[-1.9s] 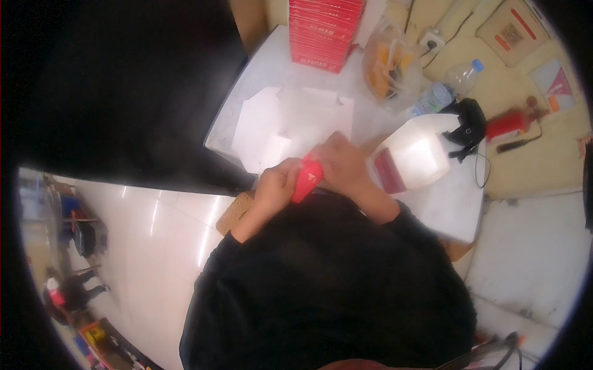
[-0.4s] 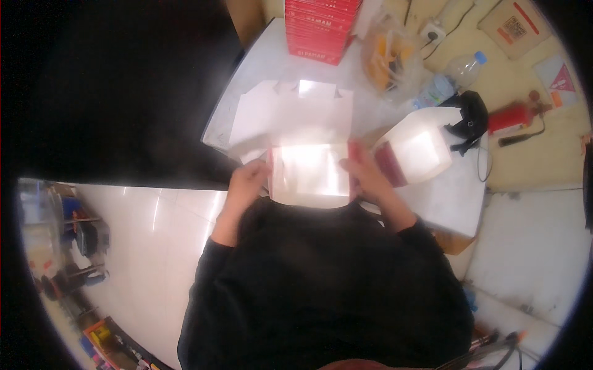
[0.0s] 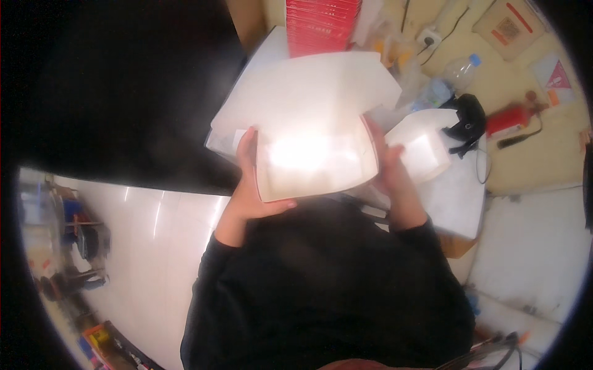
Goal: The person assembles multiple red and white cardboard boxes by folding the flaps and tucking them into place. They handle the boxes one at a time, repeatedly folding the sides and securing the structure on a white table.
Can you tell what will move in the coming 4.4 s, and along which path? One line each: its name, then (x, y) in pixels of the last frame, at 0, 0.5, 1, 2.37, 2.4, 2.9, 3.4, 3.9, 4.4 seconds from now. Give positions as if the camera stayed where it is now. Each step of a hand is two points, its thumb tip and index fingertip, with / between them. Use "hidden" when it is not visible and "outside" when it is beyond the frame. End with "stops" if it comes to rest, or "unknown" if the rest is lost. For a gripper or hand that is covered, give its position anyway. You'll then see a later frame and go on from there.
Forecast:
red and white cardboard box: (313, 139) (370, 132) (442, 158) (419, 152) (419, 152) (413, 158) stops
red and white cardboard box: (291, 125) (291, 125) (291, 125) (291, 125) (291, 125) (291, 125) (291, 125) (290, 128) (289, 150)
left hand: (299, 210)/(250, 128) (341, 189)/(283, 106) (410, 210)/(413, 147) (375, 185)/(384, 180) (375, 186)/(384, 180) (364, 220)/(370, 219) (307, 206)/(311, 203) (304, 184)/(306, 164) (270, 150)/(273, 153)
right hand: (367, 148)/(361, 120) (398, 203)/(423, 129) (411, 203)/(421, 175) (386, 167)/(386, 172) (385, 168)/(386, 173) (304, 213)/(295, 203) (305, 168)/(302, 154) (316, 154)/(314, 151) (324, 154)/(321, 144)

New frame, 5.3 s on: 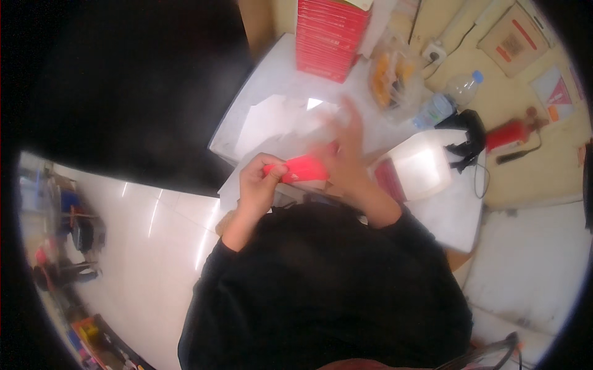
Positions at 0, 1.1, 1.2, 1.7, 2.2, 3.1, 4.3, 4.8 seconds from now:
red and white cardboard box: (292, 162) (282, 140) (283, 141) (313, 160) (300, 169) (305, 174) (313, 191) (314, 164)
left hand: (284, 166)/(283, 168) (285, 152)/(296, 150) (288, 154)/(299, 153) (296, 175)/(301, 171) (309, 191)/(310, 183) (319, 207)/(319, 201) (272, 181)/(269, 187) (288, 237)/(251, 142)
right hand: (321, 135)/(332, 113) (311, 188)/(304, 171) (311, 188)/(304, 170) (340, 143)/(341, 121) (318, 179)/(318, 179) (327, 192)/(324, 191) (343, 196)/(343, 166) (372, 157)/(354, 141)

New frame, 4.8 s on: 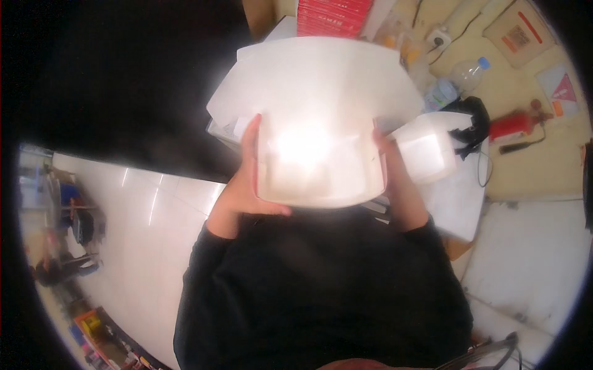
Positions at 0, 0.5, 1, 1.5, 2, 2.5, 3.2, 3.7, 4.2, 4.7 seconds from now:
red and white cardboard box: (317, 139) (386, 136) (481, 172) (441, 139) (422, 144) (419, 151) stops
red and white cardboard box: (298, 116) (298, 116) (298, 116) (298, 116) (298, 116) (298, 116) (298, 116) (298, 116) (295, 116) (277, 137)
left hand: (289, 213)/(252, 116) (356, 205)/(298, 96) (411, 196)/(425, 162) (395, 180)/(402, 174) (391, 179)/(397, 174) (379, 179)/(383, 177) (388, 182)/(394, 183) (301, 180)/(306, 177) (288, 169)/(288, 165) (285, 147)/(283, 141)
right hand: (376, 132)/(356, 118) (440, 196)/(449, 122) (465, 191)/(466, 179) (425, 161)/(420, 160) (402, 165)/(401, 165) (389, 168)/(390, 163) (446, 129)/(444, 132) (311, 158)/(311, 143) (314, 155)/(312, 145) (309, 153)/(307, 145)

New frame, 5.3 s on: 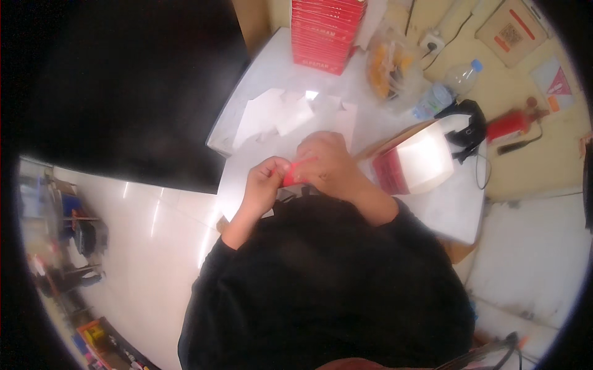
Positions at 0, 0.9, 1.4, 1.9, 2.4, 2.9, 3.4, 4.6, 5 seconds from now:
red and white cardboard box: (283, 162) (278, 141) (299, 132) (294, 159) (290, 148) (306, 177) (318, 171) (464, 167) (471, 168)
left hand: (285, 164)/(291, 170) (272, 141)/(284, 133) (281, 160)/(288, 154) (308, 190)/(308, 180) (301, 174)/(302, 149) (252, 162)/(251, 166) (268, 184)/(259, 160) (436, 217)/(450, 166) (397, 199)/(403, 189)
right hand: (304, 172)/(300, 171) (307, 192)/(300, 164) (324, 142)/(323, 117) (309, 176)/(310, 173) (315, 159)/(329, 131) (345, 184)/(343, 143) (355, 178)/(358, 143) (455, 198)/(457, 184) (463, 176)/(459, 170)

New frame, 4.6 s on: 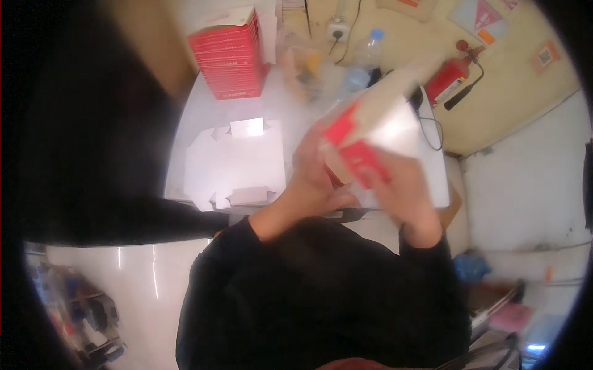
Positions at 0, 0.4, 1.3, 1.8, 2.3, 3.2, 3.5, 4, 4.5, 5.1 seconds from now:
red and white cardboard box: (372, 134) (390, 132) (350, 139) (340, 149) stops
red and white cardboard box: (235, 164) (235, 164) (235, 164) (235, 164) (224, 167) (199, 193) (190, 198) (179, 180) (185, 163) (211, 193)
left hand: (363, 193)/(349, 140) (338, 189)/(338, 178) (326, 187)/(330, 180) (259, 220)/(254, 216) (256, 213)/(254, 203) (212, 185)/(217, 186) (213, 188)/(217, 188) (184, 178)/(202, 164) (225, 173)/(236, 165) (241, 214)/(248, 209)
right hand: (367, 168)/(368, 154) (378, 143)/(374, 139) (320, 170)/(327, 164) (251, 195)/(250, 188) (259, 178)/(261, 175) (228, 178)/(226, 173) (226, 175)/(220, 166) (238, 211)/(217, 186) (230, 176)/(221, 152) (248, 187)/(244, 182)

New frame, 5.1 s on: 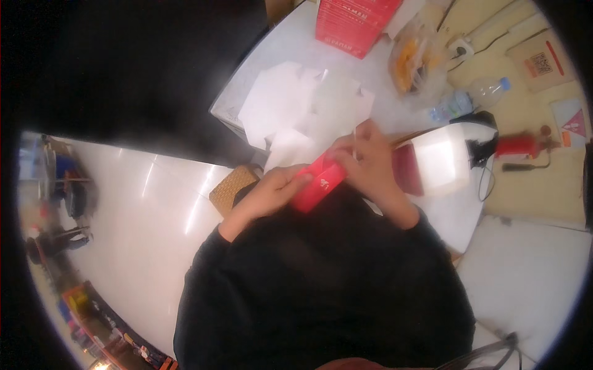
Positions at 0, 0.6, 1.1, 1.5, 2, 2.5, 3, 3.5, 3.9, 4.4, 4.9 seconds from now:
red and white cardboard box: (320, 153) (301, 124) (314, 161) (313, 165) (343, 116) (418, 126) (504, 180) (439, 144) (436, 149) (429, 157) (429, 157)
left hand: (312, 179)/(317, 175) (326, 160)/(329, 135) (259, 135)/(257, 139) (271, 152)/(271, 153) (317, 193)/(270, 97) (402, 214)/(413, 127) (406, 187)/(422, 177) (407, 187)/(415, 183) (404, 190)/(411, 190) (359, 200)/(361, 193) (302, 186)/(301, 179)
right hand: (337, 154)/(334, 145) (331, 153)/(352, 114) (357, 179)/(357, 127) (351, 173)/(356, 133) (430, 181)/(410, 107) (457, 214)/(508, 163) (511, 206)/(507, 194) (431, 172)/(428, 171) (420, 169)/(418, 173) (380, 166)/(375, 157) (311, 157)/(311, 148)

